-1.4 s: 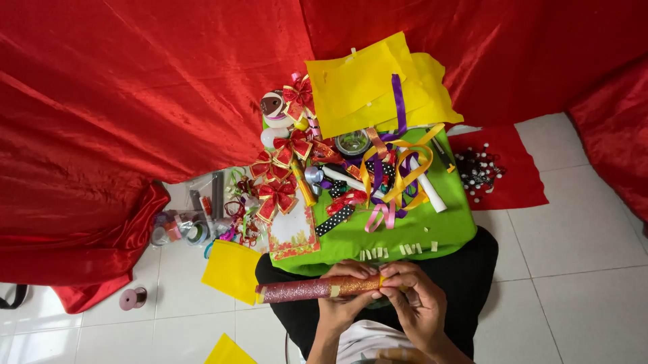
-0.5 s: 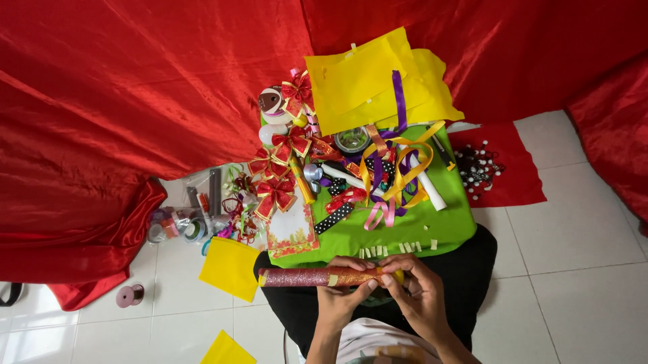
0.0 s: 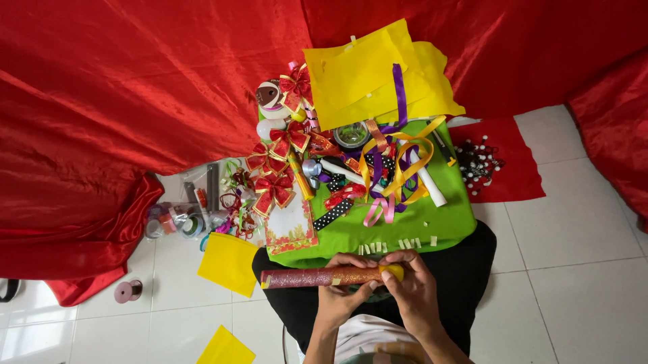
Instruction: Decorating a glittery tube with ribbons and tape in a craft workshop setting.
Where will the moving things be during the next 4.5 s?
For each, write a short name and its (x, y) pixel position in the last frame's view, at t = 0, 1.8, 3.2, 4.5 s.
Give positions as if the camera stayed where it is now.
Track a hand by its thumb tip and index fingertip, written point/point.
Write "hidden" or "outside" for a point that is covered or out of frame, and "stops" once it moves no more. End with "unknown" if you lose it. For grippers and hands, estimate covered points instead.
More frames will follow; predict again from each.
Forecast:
glittery pink and orange tube: (332, 276) (313, 243) (305, 243) (306, 243)
left hand: (376, 282)/(364, 267) (348, 247)/(339, 239) (339, 243)/(331, 238) (339, 244)/(332, 237)

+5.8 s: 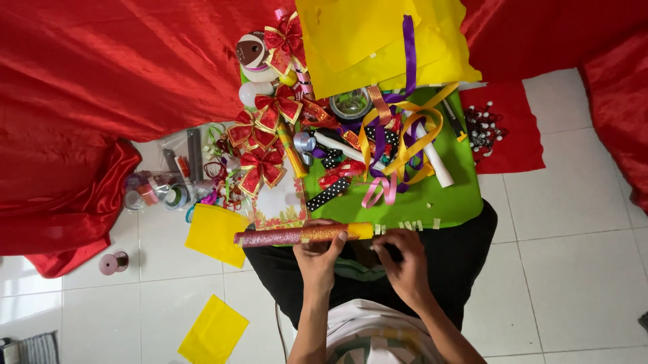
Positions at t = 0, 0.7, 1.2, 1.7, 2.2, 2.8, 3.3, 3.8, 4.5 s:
glittery pink and orange tube: (304, 235) (314, 248) (315, 248) (315, 247) (317, 248) (317, 247) (316, 245) (317, 247) (321, 249)
left hand: (343, 231)/(332, 225) (359, 242)/(345, 234) (361, 243)/(346, 235) (361, 243)/(347, 235) (367, 250)/(348, 236) (363, 249)/(346, 236) (362, 250)/(354, 243) stops
right hand: (377, 244)/(377, 242) (375, 247)/(374, 245) (373, 246)/(372, 245) (372, 245)/(372, 244) (371, 246)/(371, 244) (377, 250)/(372, 240) (374, 258)/(370, 241) stops

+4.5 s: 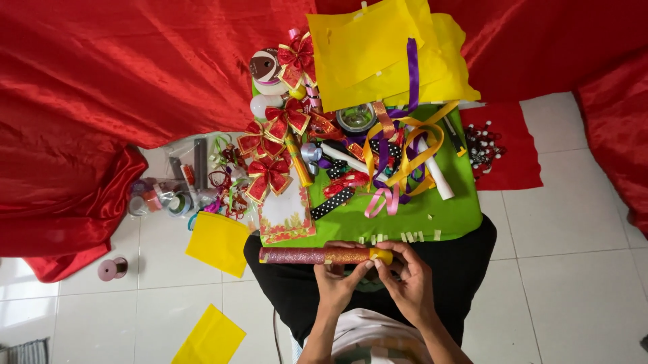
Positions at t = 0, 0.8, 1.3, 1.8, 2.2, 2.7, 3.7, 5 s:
glittery pink and orange tube: (326, 256) (323, 258) (323, 258) (325, 256) (326, 261) (325, 263) (332, 272) (332, 274)
left hand: (370, 260)/(359, 248) (369, 263)/(353, 249) (368, 263)/(353, 249) (370, 263)/(355, 249) (371, 266)/(353, 251) (373, 267)/(354, 254) (378, 272)/(361, 260) (379, 275)/(359, 262)
right hand: (377, 265)/(380, 249) (375, 266)/(375, 253) (375, 267)/(372, 252) (377, 266)/(374, 252) (383, 266)/(379, 254) (381, 264)/(379, 262) (380, 256)/(388, 248) (384, 266)/(388, 243)

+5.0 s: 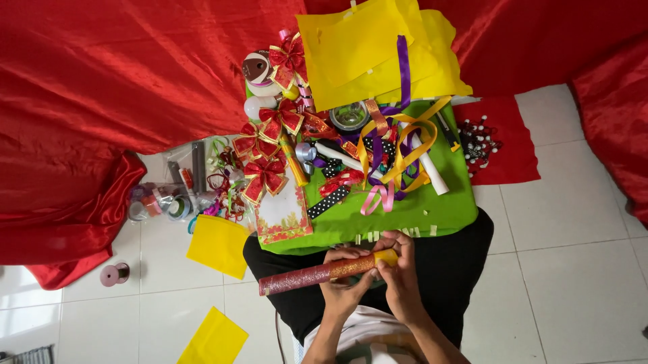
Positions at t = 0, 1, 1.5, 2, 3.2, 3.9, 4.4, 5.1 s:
glittery pink and orange tube: (328, 272) (323, 256) (326, 254) (327, 250) (331, 253) (326, 254) (291, 255) (274, 260)
small piece of masking tape: hidden hidden hidden hidden (375, 269) (370, 269) (330, 257) (313, 259)
left hand: (375, 271)/(355, 259) (368, 263)/(352, 250) (367, 264)/(356, 252) (369, 262)/(362, 256) (361, 264)/(360, 251) (351, 266)/(353, 251) (319, 257)/(322, 257) (300, 258)/(304, 254)
right hand: (380, 262)/(383, 240) (369, 273)/(369, 257) (369, 276)/(368, 260) (371, 274)/(372, 257) (375, 282)/(383, 262) (370, 281)/(375, 263) (365, 242)/(357, 229) (326, 211)/(322, 208)

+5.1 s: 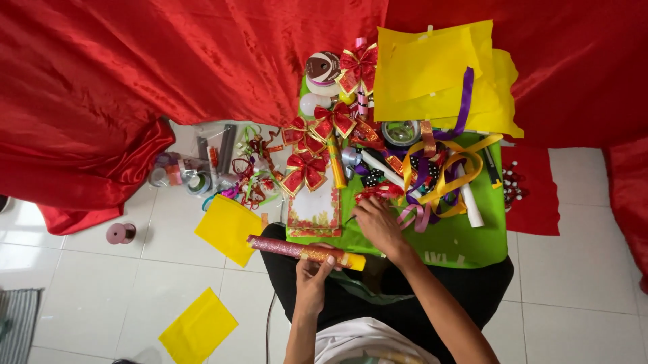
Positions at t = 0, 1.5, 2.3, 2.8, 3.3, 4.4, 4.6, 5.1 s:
glittery pink and orange tube: (307, 253) (333, 266) (331, 265) (331, 265) (336, 266) (345, 267) stops
black polka-dot ribbon strip: (356, 213) (391, 264) (383, 279) (383, 276) (387, 278) (401, 272) stops
left hand: (333, 256)/(336, 254) (372, 277)/(367, 271) (374, 277)/(365, 268) (374, 275)/(364, 264) (376, 279)/(367, 269) (384, 282)/(381, 275) (385, 281)/(381, 277) (390, 286)/(383, 277)
right hand: (359, 217)/(355, 213) (386, 290)/(383, 269) (389, 277)/(380, 269) (378, 287)/(373, 284) (405, 271)/(392, 258) (399, 286)/(396, 261) stops

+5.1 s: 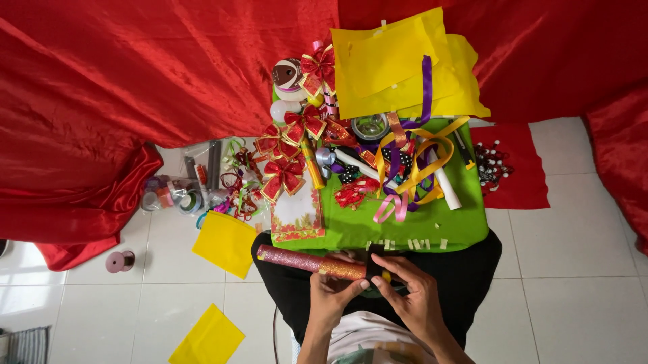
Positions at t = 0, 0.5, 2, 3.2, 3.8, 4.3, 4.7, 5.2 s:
black polka-dot ribbon strip: (375, 265) (373, 276) (364, 268) (372, 261) (375, 264) (379, 269) (383, 271) (384, 276)
left hand: (367, 278)/(361, 270) (364, 277)/(351, 262) (355, 257)/(333, 252) (365, 260)/(345, 259) (371, 265)/(350, 257) (368, 271)/(369, 260) (373, 275)/(375, 268) (374, 277)/(375, 274)
right hand: (376, 278)/(373, 256) (384, 275)/(370, 264) (370, 285)/(366, 274) (387, 270)/(388, 251) (378, 275)/(374, 262) (380, 282)/(381, 267) (384, 285)/(384, 271) (385, 289)/(384, 277)

